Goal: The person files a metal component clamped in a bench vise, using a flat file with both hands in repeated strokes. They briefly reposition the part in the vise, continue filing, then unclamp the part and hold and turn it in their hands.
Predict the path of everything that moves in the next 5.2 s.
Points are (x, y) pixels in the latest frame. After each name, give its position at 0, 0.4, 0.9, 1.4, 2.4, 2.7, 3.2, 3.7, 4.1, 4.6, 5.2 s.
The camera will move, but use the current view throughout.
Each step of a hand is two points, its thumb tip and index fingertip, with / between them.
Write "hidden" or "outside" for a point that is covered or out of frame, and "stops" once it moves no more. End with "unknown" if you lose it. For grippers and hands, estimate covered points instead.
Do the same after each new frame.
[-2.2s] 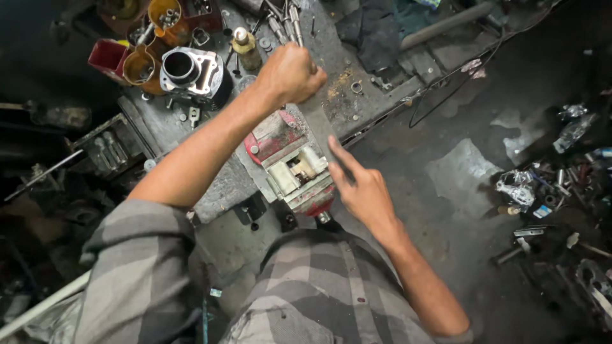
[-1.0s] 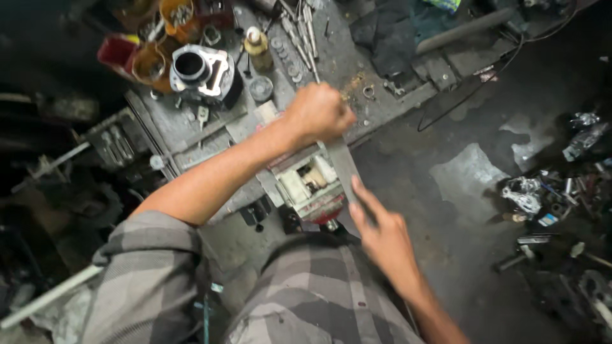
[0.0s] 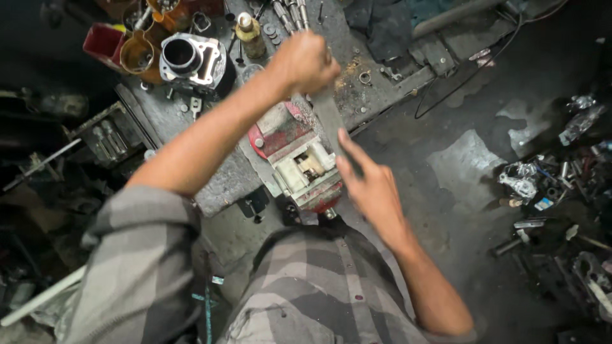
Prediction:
flat metal file: (332, 124) (340, 143) (336, 128) (339, 127) (344, 133) (340, 131) (339, 123) (342, 138) (405, 207) (401, 255) (364, 176)
left hand: (334, 65)/(317, 71) (338, 81)/(324, 88) (334, 74)/(318, 78) (338, 67)/(317, 70) (344, 74)/(326, 77) (345, 79)/(323, 80) (342, 72)/(327, 76) (345, 83)/(324, 86) (321, 106)/(326, 93) (299, 152)/(328, 119) (319, 129)/(326, 113)
right hand: (341, 166)/(346, 138) (345, 182)/(350, 153) (343, 172)/(348, 143) (350, 169)/(355, 143) (354, 178)/(359, 147) (352, 170)/(356, 143) (353, 167)/(356, 141) (352, 177)/(354, 147) (397, 237)/(410, 215) (390, 278)/(405, 257) (366, 221)/(376, 187)

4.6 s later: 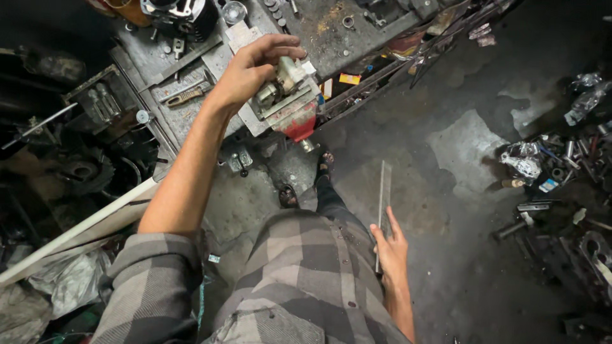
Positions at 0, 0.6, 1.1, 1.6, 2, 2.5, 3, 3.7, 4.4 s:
flat metal file: (383, 205) (334, 98) (319, 103) (324, 107) (325, 101) (326, 105) (330, 112) (395, 194) hidden
left hand: (270, 80)/(297, 42) (285, 44)/(295, 34) (319, 46)/(305, 53) (322, 55)/(315, 55) (321, 49)/(312, 46) (322, 58)/(312, 55) (318, 64)/(311, 59) (272, 21)/(273, 8) (259, 98)/(252, 82)
right hand: (372, 227)/(388, 209) (337, 145)/(347, 110) (323, 136)/(327, 103) (330, 140)/(333, 113) (330, 127)/(334, 100) (332, 128)/(335, 103) (339, 135)/(340, 112) (387, 207)/(388, 195) (398, 249)/(408, 252)

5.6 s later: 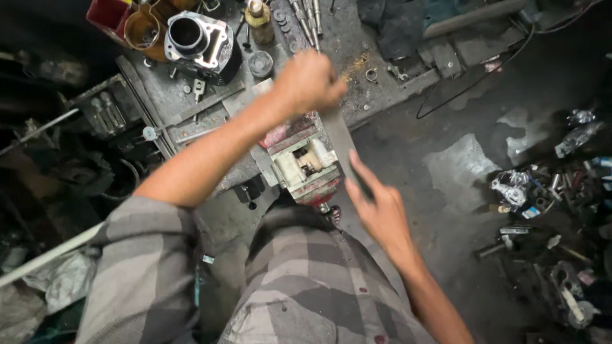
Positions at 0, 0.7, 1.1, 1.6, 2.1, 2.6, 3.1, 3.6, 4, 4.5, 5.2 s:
flat metal file: (341, 141) (338, 140) (344, 160) (340, 141) (335, 119) (332, 115) (334, 102) (336, 118) (333, 115) (335, 127) (342, 148)
left hand: (338, 82)/(325, 91) (337, 78)/(315, 77) (345, 101)/(326, 101) (339, 82)/(320, 83) (334, 56)/(314, 57) (333, 52)/(313, 56) (335, 39)/(315, 37) (332, 57)/(313, 59) (335, 54)/(310, 56) (330, 61)/(307, 57) (335, 88)/(315, 89)
right hand: (345, 184)/(350, 151) (342, 179)/(348, 148) (344, 201)/(350, 170) (346, 185)/(352, 155) (341, 165)/(347, 136) (341, 164)/(347, 135) (345, 152)/(350, 126) (349, 172)/(355, 145) (343, 165)/(348, 135) (343, 173)/(348, 142) (345, 189)/(349, 158)

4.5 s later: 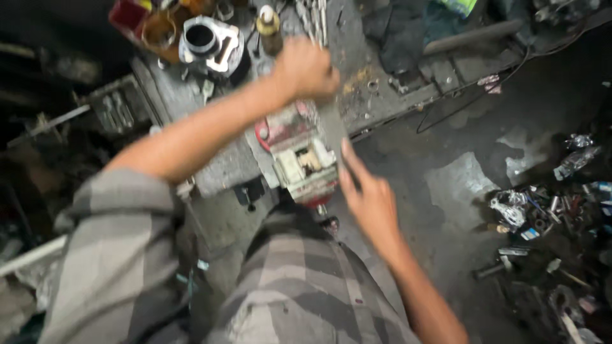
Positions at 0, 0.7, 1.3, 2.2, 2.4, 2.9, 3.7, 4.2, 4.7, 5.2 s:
flat metal file: (336, 132) (342, 152) (336, 119) (344, 116) (357, 124) (390, 256) (365, 238) (400, 230) (380, 216) (350, 171)
left hand: (334, 70)/(313, 66) (337, 96)/(318, 96) (339, 56)/(321, 54) (347, 64)/(328, 61) (370, 64)/(350, 54) (223, 182)/(228, 183) (362, 240)/(364, 229) (374, 257)/(389, 235) (357, 249)/(361, 232) (346, 119)/(333, 116)
right hand: (341, 176)/(347, 146) (343, 191)/(348, 161) (346, 165)/(351, 139) (349, 154)/(356, 127) (362, 160)/(374, 135) (380, 267)/(393, 255) (367, 254)/(367, 234) (401, 249)/(401, 228) (378, 241)/(384, 212) (352, 214)/(362, 181)

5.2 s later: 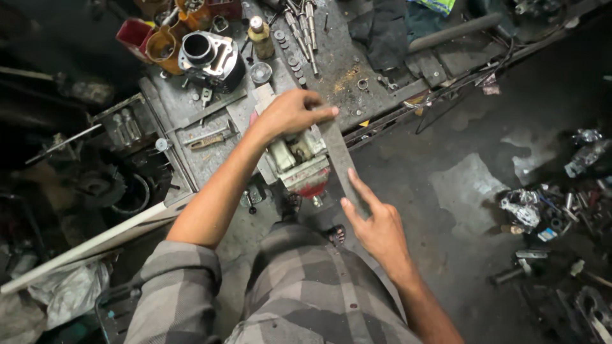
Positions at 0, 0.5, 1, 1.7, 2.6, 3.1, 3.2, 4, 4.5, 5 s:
flat metal file: (341, 162) (337, 130) (331, 117) (337, 161) (328, 105) (328, 112) (337, 127) (333, 152) (335, 150) (337, 156)
left hand: (334, 113)/(323, 112) (332, 85)/(318, 88) (329, 75)/(313, 80) (332, 116)/(321, 117) (326, 59)/(316, 59) (327, 70)/(311, 68) (335, 86)/(320, 82) (333, 111)/(319, 108) stops
right hand: (346, 204)/(353, 172) (344, 169)/(351, 141) (339, 163)/(344, 137) (341, 200)/(349, 173) (336, 146)/(342, 119) (337, 151)/(343, 128) (343, 165)/(350, 140) (337, 190)/(343, 167) (342, 186)/(345, 162) (345, 186)/(347, 163)

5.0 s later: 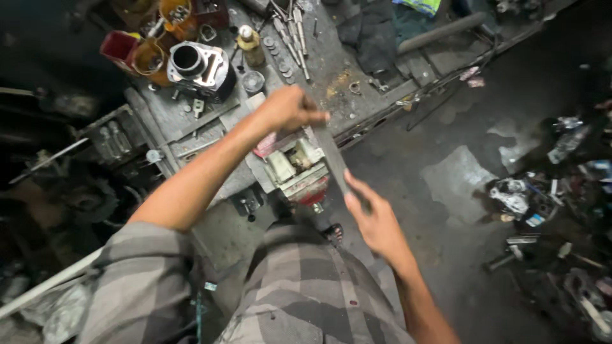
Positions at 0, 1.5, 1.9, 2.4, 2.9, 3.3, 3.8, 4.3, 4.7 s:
flat metal file: (335, 162) (338, 82) (338, 74) stops
pale cast metal component: (295, 161) (295, 161) (295, 161) (294, 161) (291, 159) (229, 191) (172, 235) (175, 291) (208, 256)
steel vise screw handle: (318, 207) (318, 207) (318, 207) (318, 208) (320, 208) (311, 212) (301, 217) stops
left hand: (324, 116)/(312, 112) (257, 211)/(253, 204) (252, 220)/(240, 208) (300, 180)/(275, 144) (292, 172)/(272, 145) (227, 197)/(203, 179) (152, 248)/(158, 240) (177, 278)/(176, 261) (185, 246)/(212, 232)
right hand: (345, 193)/(345, 170) (336, 105)/(351, 73) (354, 149)/(359, 141) (321, 202)/(308, 198) (327, 202)/(341, 190) (282, 223)/(296, 216) (261, 235)/(263, 227) (273, 223)/(272, 218) (264, 232)/(253, 214)

